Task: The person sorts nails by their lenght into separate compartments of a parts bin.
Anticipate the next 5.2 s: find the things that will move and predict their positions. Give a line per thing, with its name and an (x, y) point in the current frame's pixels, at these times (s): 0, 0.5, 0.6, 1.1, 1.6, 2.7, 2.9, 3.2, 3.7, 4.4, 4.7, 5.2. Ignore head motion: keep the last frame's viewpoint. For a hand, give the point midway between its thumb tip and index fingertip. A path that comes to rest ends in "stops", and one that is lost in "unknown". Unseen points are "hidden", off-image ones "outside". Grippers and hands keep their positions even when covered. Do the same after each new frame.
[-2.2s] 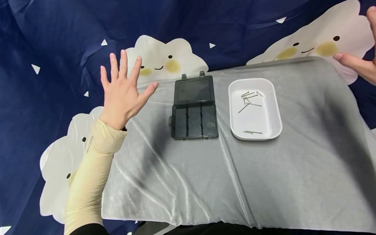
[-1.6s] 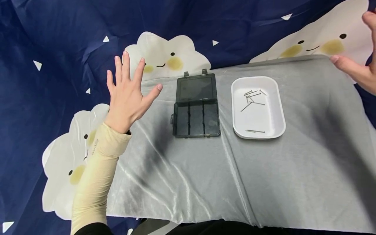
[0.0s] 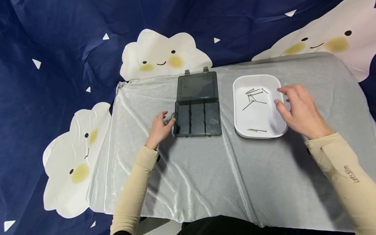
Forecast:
long silver nail: (258, 130) (258, 130) (258, 130) (258, 130) (255, 128) (254, 123) (254, 124) (254, 123) (255, 121) (255, 118) (256, 115) (257, 111)
left hand: (175, 115) (179, 119) stops
right hand: (282, 96) (264, 119) (264, 120) (262, 127) (262, 126) (263, 125) (262, 126) (262, 126) (262, 124) (263, 121) (263, 117) (264, 113)

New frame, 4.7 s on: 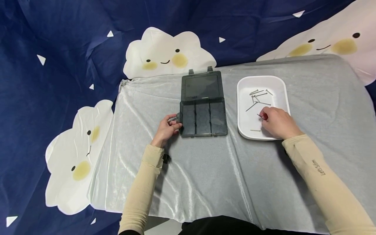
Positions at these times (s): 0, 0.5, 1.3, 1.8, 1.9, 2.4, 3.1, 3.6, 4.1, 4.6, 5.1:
long silver nail: (261, 117) (263, 113) (250, 107) (240, 107) (237, 108) (222, 116) (207, 123) (204, 125) stops
right hand: (267, 119) (269, 115) (254, 108) (244, 109) (241, 109) (225, 117) (212, 124) (209, 125) (208, 126) (209, 127) (212, 122)

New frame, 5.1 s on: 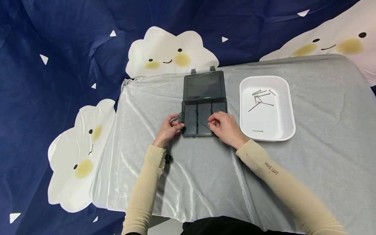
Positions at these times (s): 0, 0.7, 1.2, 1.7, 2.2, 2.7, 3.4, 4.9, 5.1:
right hand: (214, 122) (247, 87) (258, 87) (264, 96) (264, 98) (266, 101) (266, 105) (268, 97) (267, 94)

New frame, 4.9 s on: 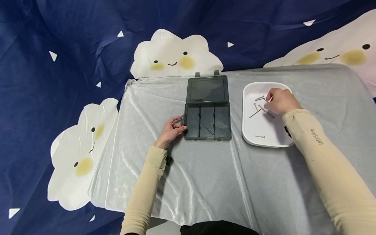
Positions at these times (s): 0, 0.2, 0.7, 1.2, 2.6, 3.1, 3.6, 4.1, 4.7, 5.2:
long silver nail: (267, 101) (266, 98) (258, 94) (247, 93) (215, 108) (211, 114) (208, 117) (208, 118) (208, 121) (206, 122)
right hand: (272, 103) (271, 100) (263, 97) (255, 97) (220, 108) (216, 114) (214, 115) (213, 116) (215, 116) (219, 111)

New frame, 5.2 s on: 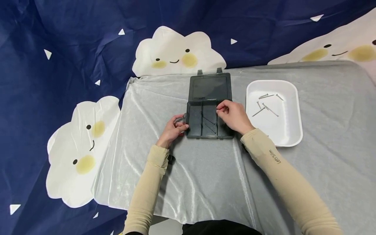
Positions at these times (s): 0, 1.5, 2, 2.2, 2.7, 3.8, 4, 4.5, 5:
long silver nail: (267, 97) (267, 97) (267, 97) (267, 97) (262, 100) (265, 107) stops
right hand: (222, 110) (268, 97) (270, 100) (270, 100) (269, 101) (271, 108) stops

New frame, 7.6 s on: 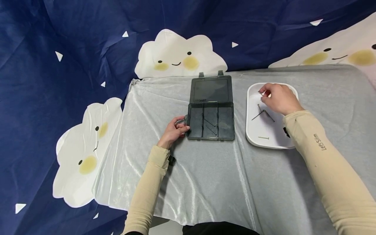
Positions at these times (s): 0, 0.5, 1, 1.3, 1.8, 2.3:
long silver nail: (261, 93) (254, 93) (239, 97) (230, 102) (219, 106) (214, 107)
right hand: (266, 94) (258, 94) (244, 98) (236, 102) (224, 107) (219, 109)

